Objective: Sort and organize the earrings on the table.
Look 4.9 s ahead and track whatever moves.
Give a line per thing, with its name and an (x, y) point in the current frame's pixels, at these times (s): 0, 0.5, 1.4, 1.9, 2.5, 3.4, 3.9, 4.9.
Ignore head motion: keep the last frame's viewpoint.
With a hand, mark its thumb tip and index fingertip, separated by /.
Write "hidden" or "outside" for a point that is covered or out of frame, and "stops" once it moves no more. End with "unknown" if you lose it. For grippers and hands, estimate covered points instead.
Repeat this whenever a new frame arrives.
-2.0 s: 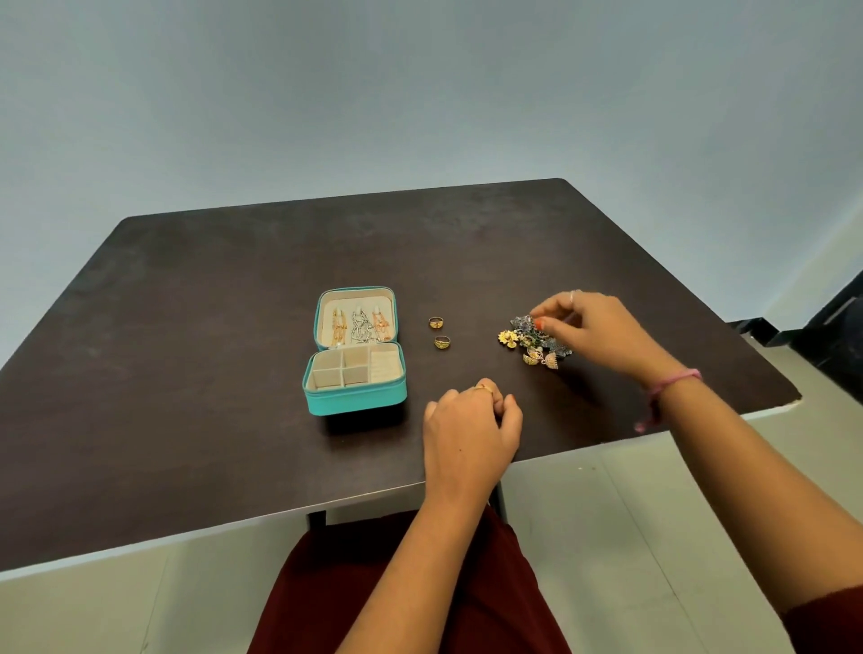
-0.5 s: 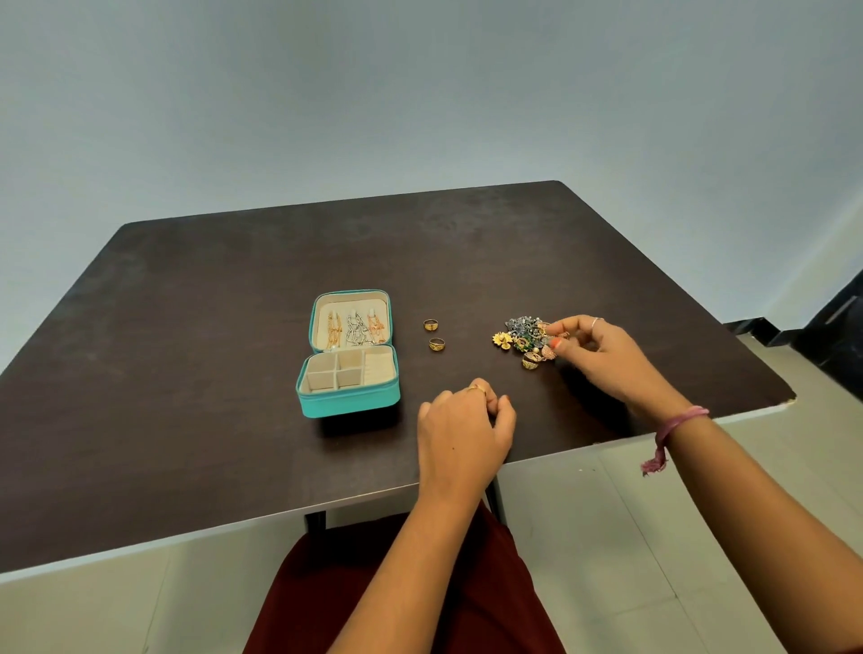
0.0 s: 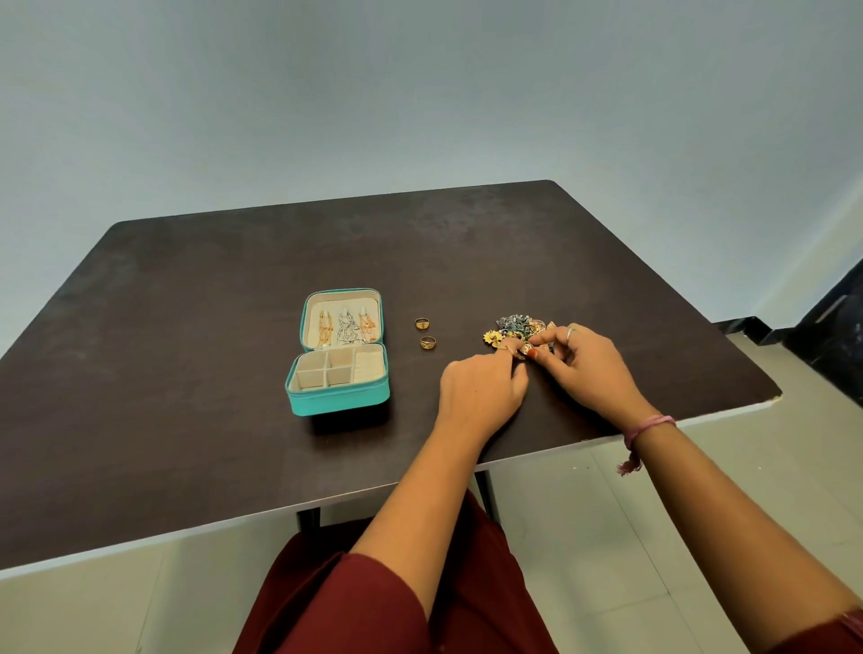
gold ring: (526, 351) (538, 361) (533, 366) (516, 369) (495, 373) (440, 366) stops
left hand: (522, 355)/(517, 332) (529, 362)/(534, 343) (534, 367)/(529, 358) (516, 366)/(510, 364) (464, 405)/(459, 414) (455, 406)/(450, 418) stops
right hand: (532, 349)/(530, 343) (547, 339)/(544, 343) (550, 341)/(550, 347) (539, 332)/(529, 328) (501, 373)/(490, 365) (462, 338)/(454, 338) (537, 326)/(525, 322) (529, 325)/(525, 328)

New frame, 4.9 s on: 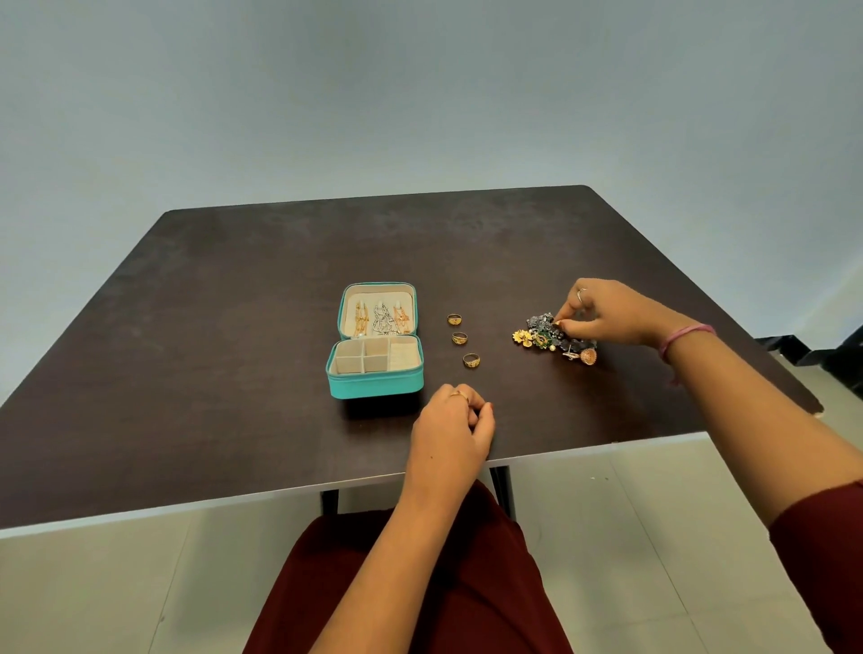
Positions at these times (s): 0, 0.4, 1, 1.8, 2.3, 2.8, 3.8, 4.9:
gold ring: (557, 321) (562, 314) (584, 308) (565, 309) (572, 317) (579, 316) (505, 353) (475, 382)
left hand: (487, 399)/(483, 411) (484, 398)/(480, 413) (486, 400)/(482, 414) (573, 330)/(558, 315) (571, 319)/(565, 324) (570, 325)/(570, 318) (462, 412)/(460, 419) (458, 407)/(460, 416)
right hand: (562, 325)/(557, 329) (567, 314)/(561, 319) (590, 306)/(584, 315) (576, 311)/(558, 307) (576, 324)/(560, 311) (585, 325)/(572, 311) (502, 365)/(507, 362) (483, 393)/(491, 366)

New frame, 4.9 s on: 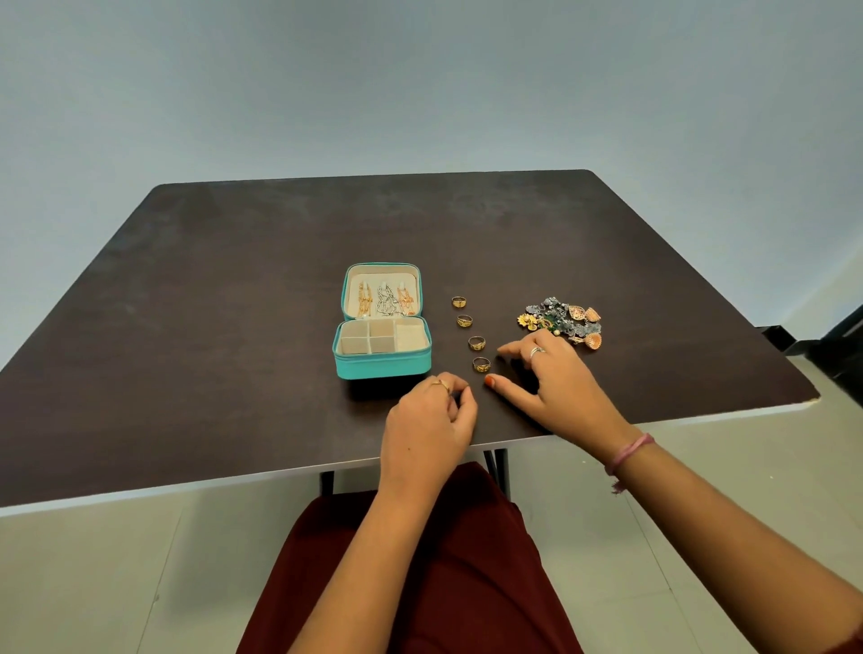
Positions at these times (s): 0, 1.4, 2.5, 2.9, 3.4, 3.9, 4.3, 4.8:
gold ring: (476, 344) (476, 344) (476, 344) (474, 345) (415, 339) (413, 348) stops
gold ring: (481, 365) (424, 328) (406, 336) stops
left hand: (465, 390)/(467, 399) (413, 396)/(360, 318) stops
right hand: (490, 376)/(497, 349) (428, 327)/(422, 325) (462, 309)/(447, 302) (472, 350)/(467, 342) (419, 331)/(412, 327) (417, 350)/(416, 341) (474, 323)/(469, 304) (450, 318)/(447, 321)

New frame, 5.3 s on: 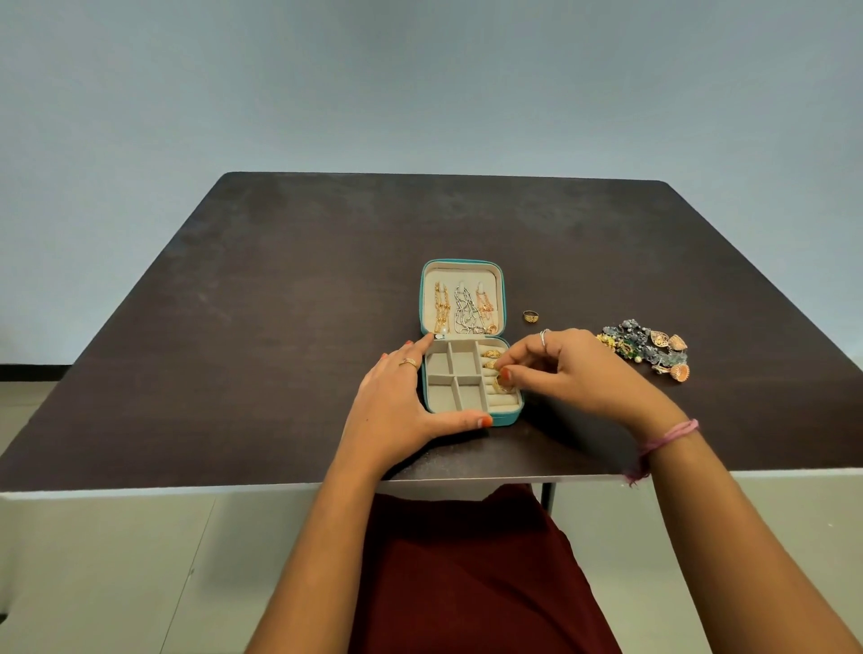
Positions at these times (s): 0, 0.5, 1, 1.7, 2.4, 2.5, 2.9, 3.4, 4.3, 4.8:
gold ring: (530, 317) (530, 317) (530, 317) (530, 317) (516, 345) (512, 364) (499, 388) (493, 389) (493, 391) (494, 369)
right hand: (504, 372)/(494, 367) (504, 377)/(490, 365) (507, 377)/(486, 371) (514, 359)/(505, 353) (519, 345)/(512, 346) (516, 362)/(507, 366) (497, 385)/(497, 392) (492, 383)/(495, 382) (492, 385)/(500, 389) (501, 376)/(506, 359)

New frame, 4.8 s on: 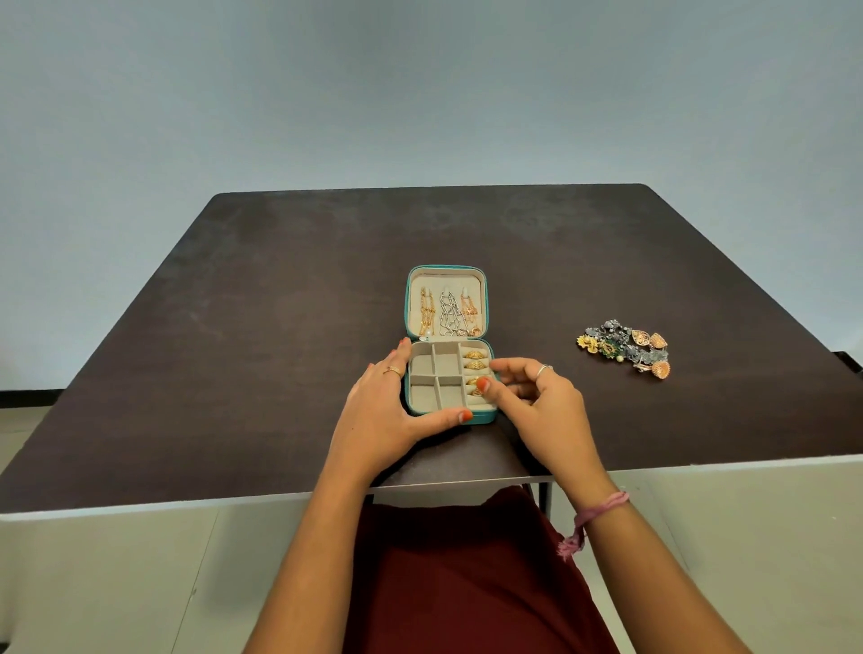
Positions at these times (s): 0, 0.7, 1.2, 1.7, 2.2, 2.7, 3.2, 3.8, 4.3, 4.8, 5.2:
peach drop earring: (655, 368) (655, 368) (655, 368) (655, 368) (657, 367) (646, 370) (616, 377) (619, 378) (620, 372) (612, 322) (550, 285)
peach drop earring: (650, 340) (650, 340) (650, 340) (650, 340) (650, 340) (650, 340) (650, 340) (649, 335) (674, 346) (678, 308) (611, 288)
left hand: (471, 409)/(410, 329) (458, 395)/(402, 324) (412, 318)/(377, 288) (592, 300)/(579, 267) (587, 359)/(602, 344) (634, 369)/(635, 339) (615, 367)/(614, 338) (622, 369)/(624, 355) (618, 380)/(628, 346) (586, 333)/(613, 294) (551, 285)/(554, 267)
right hand: (483, 380)/(489, 363) (503, 363)/(497, 351) (560, 372)/(549, 366) (683, 347)/(670, 339) (639, 370)/(641, 355) (651, 357)/(643, 362) (671, 326)/(653, 322) (643, 320)/(640, 326) (656, 331)/(653, 334) (680, 283)/(666, 285) (610, 273)/(602, 264)

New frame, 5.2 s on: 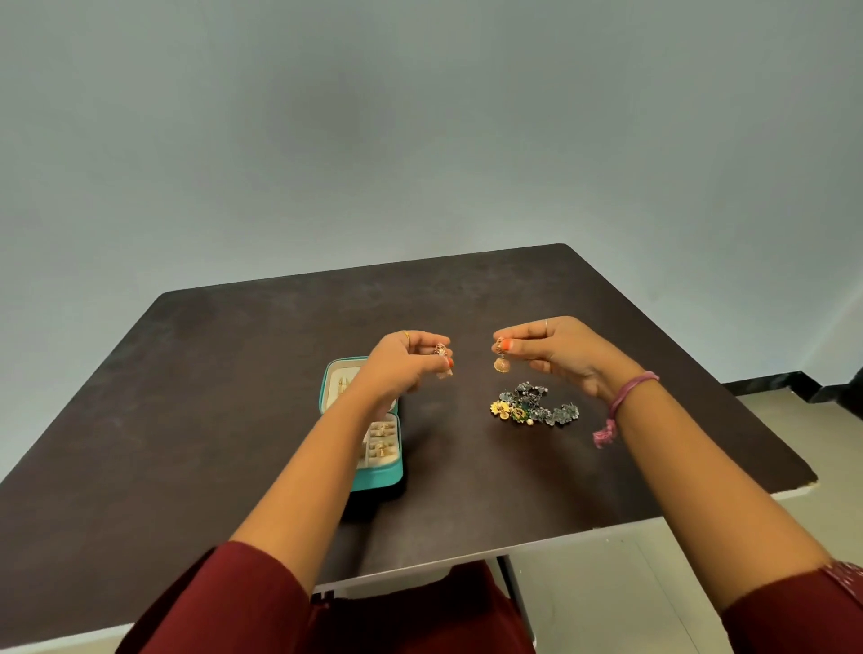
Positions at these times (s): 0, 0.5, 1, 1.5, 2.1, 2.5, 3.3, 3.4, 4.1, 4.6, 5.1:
peach drop earring: (444, 363) (440, 381) stops
peach drop earring: (502, 359) (455, 381) stops
gold and green floral earring: (500, 409) (500, 409) (500, 409) (500, 409) (500, 409) (500, 408) (503, 408) (503, 408) (505, 402) (485, 399) (487, 405)
gold and green floral earring: (520, 414) (520, 414) (520, 414) (520, 414) (520, 414) (518, 410) (545, 400) (543, 398) (539, 393) (527, 397) (522, 393)
left hand: (447, 362)/(450, 344) (441, 377)/(445, 375) (428, 369)/(433, 371) (430, 339)/(434, 337) (487, 406)/(496, 393) (487, 402)/(491, 382) (500, 415)/(506, 401) (501, 412)/(504, 399) (504, 405)/(507, 388) (490, 401)/(491, 380) (494, 414)/(492, 386)
right hand: (500, 345)/(494, 337) (457, 370)/(451, 371) (452, 373)/(447, 377) (473, 360)/(470, 360) (525, 403)/(515, 394) (514, 405)/(506, 387) (545, 405)/(538, 380) (544, 405)/(535, 382) (542, 398)/(529, 377) (533, 400)/(517, 391) (530, 397)/(511, 383)

